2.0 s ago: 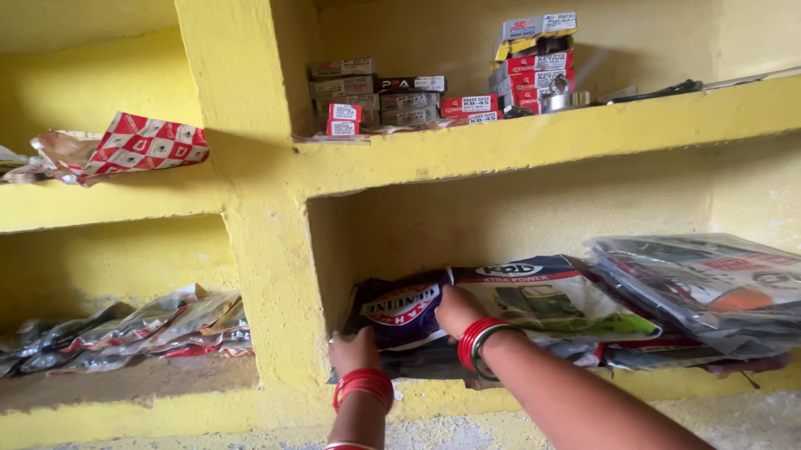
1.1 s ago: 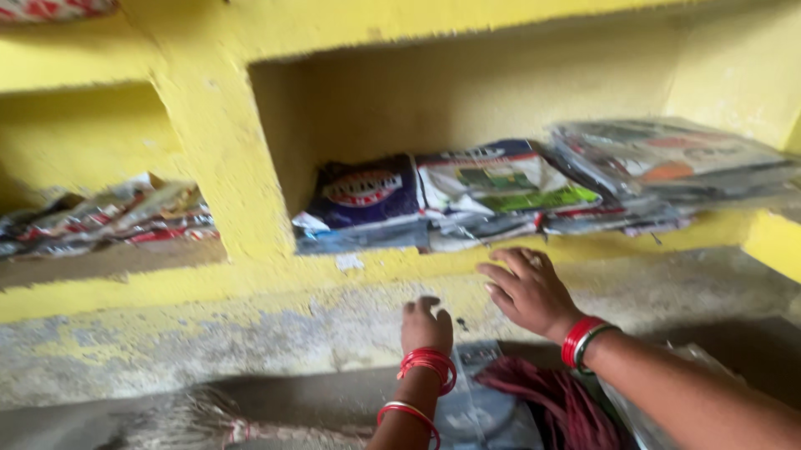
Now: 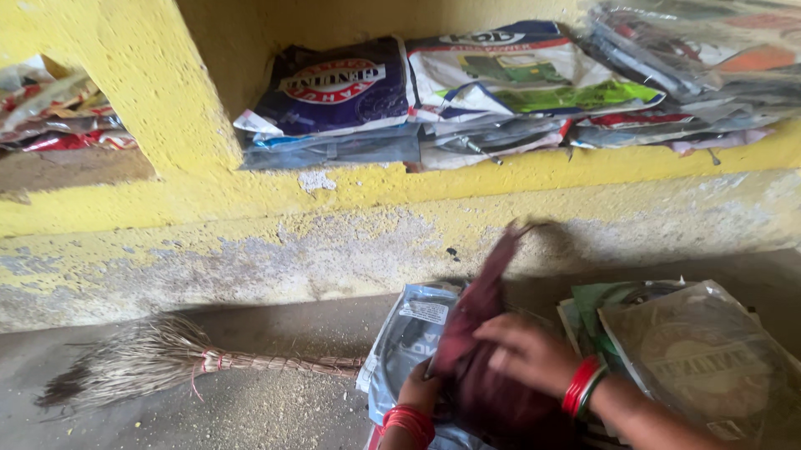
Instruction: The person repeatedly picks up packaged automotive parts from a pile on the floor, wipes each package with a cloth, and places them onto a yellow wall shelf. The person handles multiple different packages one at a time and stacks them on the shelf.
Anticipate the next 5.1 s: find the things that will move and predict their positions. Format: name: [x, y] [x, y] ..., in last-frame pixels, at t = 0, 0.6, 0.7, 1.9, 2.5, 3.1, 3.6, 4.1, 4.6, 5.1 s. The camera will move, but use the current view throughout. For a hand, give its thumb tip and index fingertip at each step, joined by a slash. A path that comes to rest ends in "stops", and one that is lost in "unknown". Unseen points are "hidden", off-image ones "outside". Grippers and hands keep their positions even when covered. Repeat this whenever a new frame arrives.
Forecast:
maroon cloth: [491, 363] [548, 360] [549, 361] [525, 349] [630, 446] [520, 377] [482, 354] [502, 350] [563, 385] hidden
black RG Control Cables packet: [441, 350] [478, 367] [469, 357] [473, 371] [522, 327] [457, 315] [441, 354] [453, 378] [446, 323] [618, 186]
left hand: [443, 380]/[440, 362] [434, 375]/[428, 368] [418, 366]/[413, 359] [435, 380]/[429, 367] [449, 362]/[451, 358] [451, 329]/[469, 317] [392, 367]/[419, 368] [419, 372]/[426, 364] [382, 325]/[394, 307] [518, 175]/[526, 162]
right hand: [498, 356]/[485, 323] [547, 334]/[547, 325] [556, 336]/[553, 327] [519, 334]/[527, 319] [624, 332]/[577, 345] [487, 418]/[485, 376] [456, 402]/[458, 369] [467, 330]/[466, 311] [565, 320]/[564, 308] [800, 234]/[777, 220]

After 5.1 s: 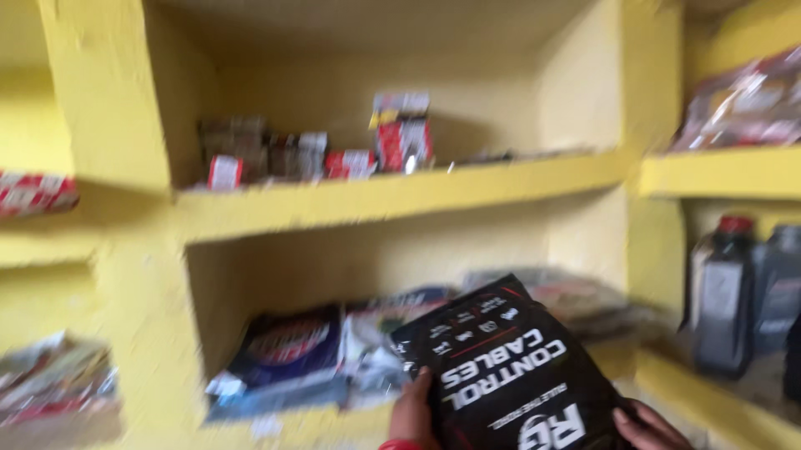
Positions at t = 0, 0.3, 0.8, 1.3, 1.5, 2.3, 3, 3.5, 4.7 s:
black RG Control Cables packet: [513, 375] [573, 309] [537, 276] [539, 267] [542, 264] [532, 262] stops
left hand: [422, 377]/[430, 365] [538, 330]/[515, 310] [510, 288]/[500, 272] [522, 290]/[525, 281] [529, 290]/[526, 272] outside outside outside outside
right hand: [614, 406]/[605, 396] [663, 313]/[661, 314] [611, 282]/[611, 267] [591, 284]/[595, 270] [591, 285]/[600, 270] outside outside outside outside

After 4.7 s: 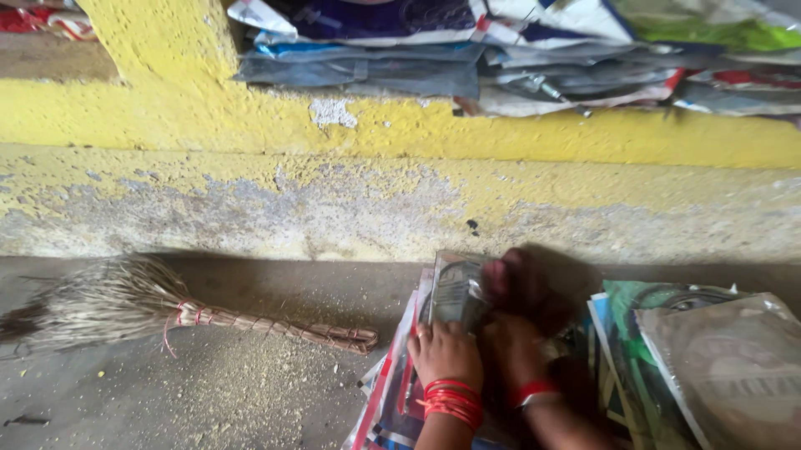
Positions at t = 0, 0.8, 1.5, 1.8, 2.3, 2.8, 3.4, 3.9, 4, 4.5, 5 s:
maroon cloth: [526, 306] [668, 364] [503, 374] [553, 363] [485, 322] [492, 315] [494, 320] [529, 324] [549, 334] [586, 338] hidden
black RG Control Cables packet: [461, 300] [528, 318] [459, 316] [469, 338] [472, 334] [472, 339] [493, 364] [486, 356] [486, 357] [460, 302] [619, 202]
left hand: [467, 336]/[449, 332] [436, 316]/[442, 299] [433, 322]/[444, 310] [425, 324]/[428, 312] [443, 334]/[444, 317] [445, 337]/[447, 319] [448, 341]/[446, 319] [446, 337]/[442, 318] [443, 336]/[439, 317] [411, 296]/[407, 275] [462, 178]/[467, 160]
right hand: [492, 325]/[495, 321] [623, 340]/[613, 320] [516, 418]/[510, 379] [550, 293]/[543, 275] [424, 323]/[415, 300] [436, 329]/[424, 309] [446, 301]/[439, 289] [481, 285]/[477, 264] [505, 295]/[511, 274] [556, 327]/[557, 296] outside/[787, 177]

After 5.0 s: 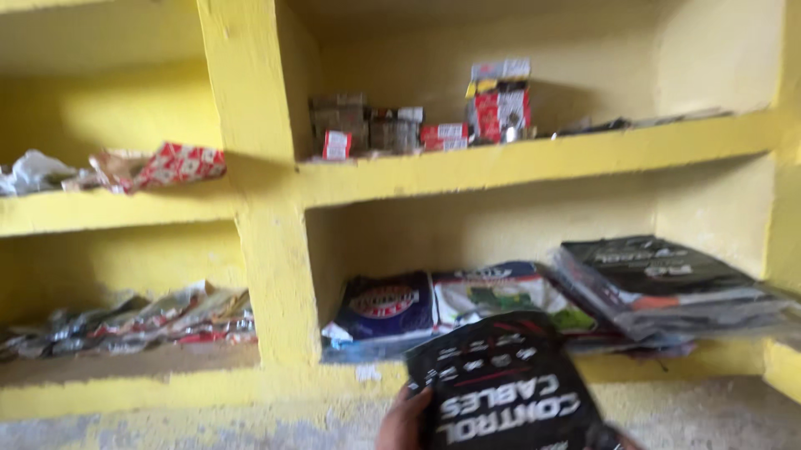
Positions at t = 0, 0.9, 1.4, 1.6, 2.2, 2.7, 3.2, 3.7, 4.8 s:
black RG Control Cables packet: [507, 394] [489, 287] [517, 262] [577, 241] [637, 246] [644, 246] stops
left hand: [427, 388]/[431, 378] [441, 291]/[441, 288] [474, 279]/[475, 253] [540, 270]/[534, 242] [623, 267]/[594, 245] [658, 314]/[635, 273] outside outside outside
right hand: [595, 390]/[586, 372] [538, 303]/[530, 286] [567, 261]/[565, 251] [638, 243]/[637, 232] [693, 269]/[690, 250] [686, 296]/[710, 259] outside outside outside

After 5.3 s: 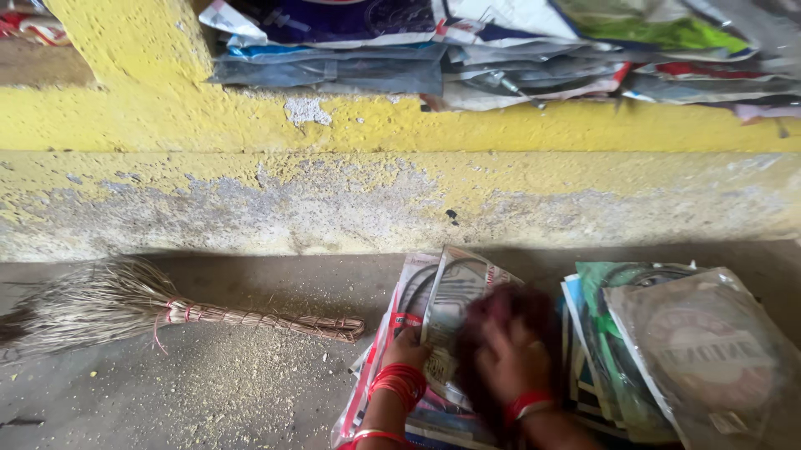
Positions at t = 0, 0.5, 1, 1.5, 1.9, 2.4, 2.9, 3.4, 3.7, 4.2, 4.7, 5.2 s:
maroon cloth: [507, 344] [588, 376] [704, 397] [597, 403] [554, 361] [518, 293] [600, 358] hidden hidden hidden hidden hidden
RG cable packet with motorcycle picture: [461, 325] [490, 300] [532, 300] [477, 286] [458, 315] [457, 334] [477, 294] [745, 100] outside outside outside outside
left hand: [431, 345]/[430, 332] [452, 306]/[444, 284] [467, 311]/[462, 289] [489, 319]/[475, 302] [405, 324]/[429, 335] [431, 342]/[441, 341] [425, 284]/[437, 294] [615, 79]/[603, 58] outside outside outside [799, 130]/outside
right hand: [486, 356]/[488, 322] [591, 349]/[590, 324] [638, 334]/[622, 315] [535, 408]/[535, 349] [515, 346]/[527, 304] [483, 309]/[465, 284] [550, 281]/[539, 273] outside outside outside outside outside

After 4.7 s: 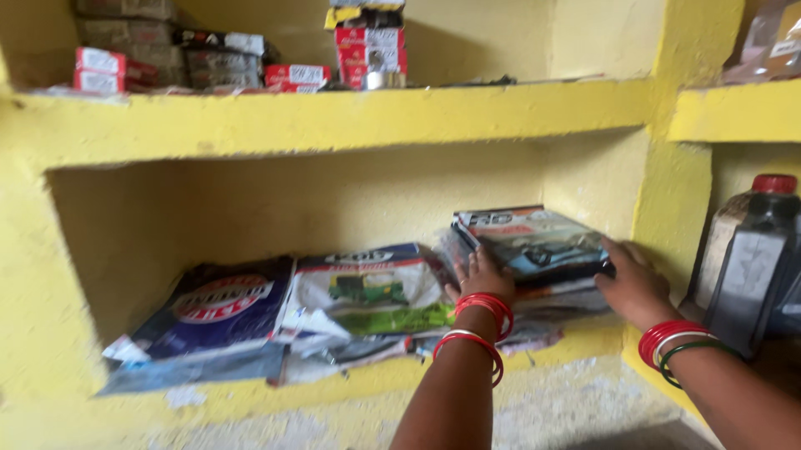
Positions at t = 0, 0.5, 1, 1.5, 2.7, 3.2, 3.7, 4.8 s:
left hand: [506, 269]/[478, 245] [476, 379]/[480, 350] outside outside outside outside outside outside
right hand: [597, 277]/[605, 240] [489, 378]/[474, 339] outside outside outside outside outside outside

